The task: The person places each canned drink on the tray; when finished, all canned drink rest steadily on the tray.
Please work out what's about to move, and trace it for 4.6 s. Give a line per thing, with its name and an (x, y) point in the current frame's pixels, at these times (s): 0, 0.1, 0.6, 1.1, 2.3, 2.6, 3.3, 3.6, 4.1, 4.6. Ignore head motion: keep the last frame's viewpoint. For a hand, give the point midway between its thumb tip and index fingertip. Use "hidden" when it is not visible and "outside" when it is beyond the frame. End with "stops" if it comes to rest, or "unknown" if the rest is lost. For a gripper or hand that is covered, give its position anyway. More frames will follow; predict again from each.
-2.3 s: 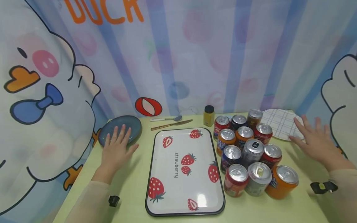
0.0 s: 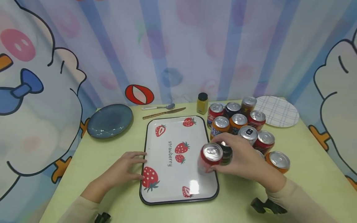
red cola can: (210, 158) (200, 154) (169, 132) (158, 124) stops
white can with gold tab: (259, 155) (259, 155) (259, 155) (259, 155) (259, 155) (259, 155) (250, 164) (242, 163) (192, 150) (161, 141)
right hand: (209, 152) (199, 148) (168, 126) (158, 118) (203, 148) (229, 154) (246, 159) (238, 158) (192, 146) (161, 135)

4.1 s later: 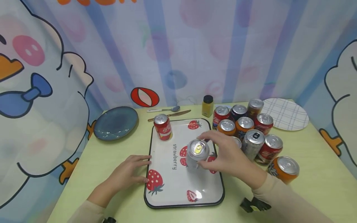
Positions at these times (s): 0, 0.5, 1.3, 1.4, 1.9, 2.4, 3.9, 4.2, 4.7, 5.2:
white can with gold tab: (197, 154) (166, 144) (162, 143) (161, 139) stops
orange soda can: (284, 170) (284, 170) (284, 170) (284, 170) (284, 170) (284, 170) (236, 170) (203, 164) (167, 162) (160, 160)
right hand: (196, 149) (166, 138) (166, 136) (171, 139) (214, 154) (256, 154) (233, 165) (202, 160) (167, 156) (160, 153)

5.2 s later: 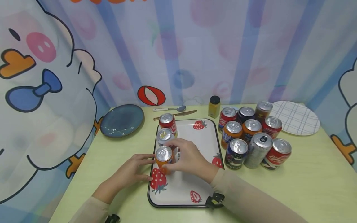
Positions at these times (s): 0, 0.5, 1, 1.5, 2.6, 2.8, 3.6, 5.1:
red cola can: (277, 154) (277, 154) (277, 154) (277, 154) (269, 179) (249, 179) (170, 185) (166, 186)
right hand: (165, 152) (181, 152) (234, 144) (272, 143) (264, 169) (247, 171) (169, 178) (256, 136)

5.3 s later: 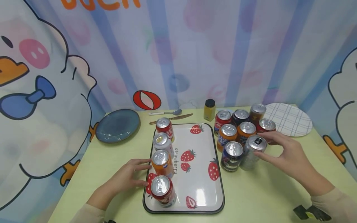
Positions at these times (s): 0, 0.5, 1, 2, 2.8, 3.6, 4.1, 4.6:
tall silver can: (254, 152) (257, 162) (237, 174) (183, 134) (181, 126) stops
dark blue soda can: (232, 156) (232, 156) (232, 156) (232, 156) (232, 156) (232, 156) (232, 156) (217, 154)
right hand: (250, 142) (252, 151) (234, 160) (182, 123) (184, 118) (228, 147) (228, 150) (215, 147)

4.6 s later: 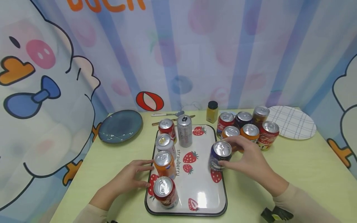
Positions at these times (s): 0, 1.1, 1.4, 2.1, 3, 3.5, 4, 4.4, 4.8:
dark blue soda can: (220, 156) (188, 146) stops
red cola can with yellow print: (268, 135) (268, 135) (268, 135) (268, 135) (271, 144) (240, 158) (194, 167) (188, 168) (188, 166)
right hand: (218, 149) (191, 143) (219, 142) (265, 130) (267, 136) (236, 151) (194, 159) (188, 160) (214, 149)

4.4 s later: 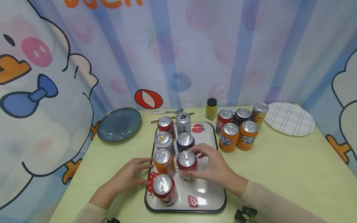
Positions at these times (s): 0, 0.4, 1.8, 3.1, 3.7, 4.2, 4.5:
orange soda can: (247, 135) (247, 135) (246, 151) (192, 190) stops
right hand: (187, 158) (213, 147) (240, 143) (193, 174) (227, 133) (226, 131) (222, 128)

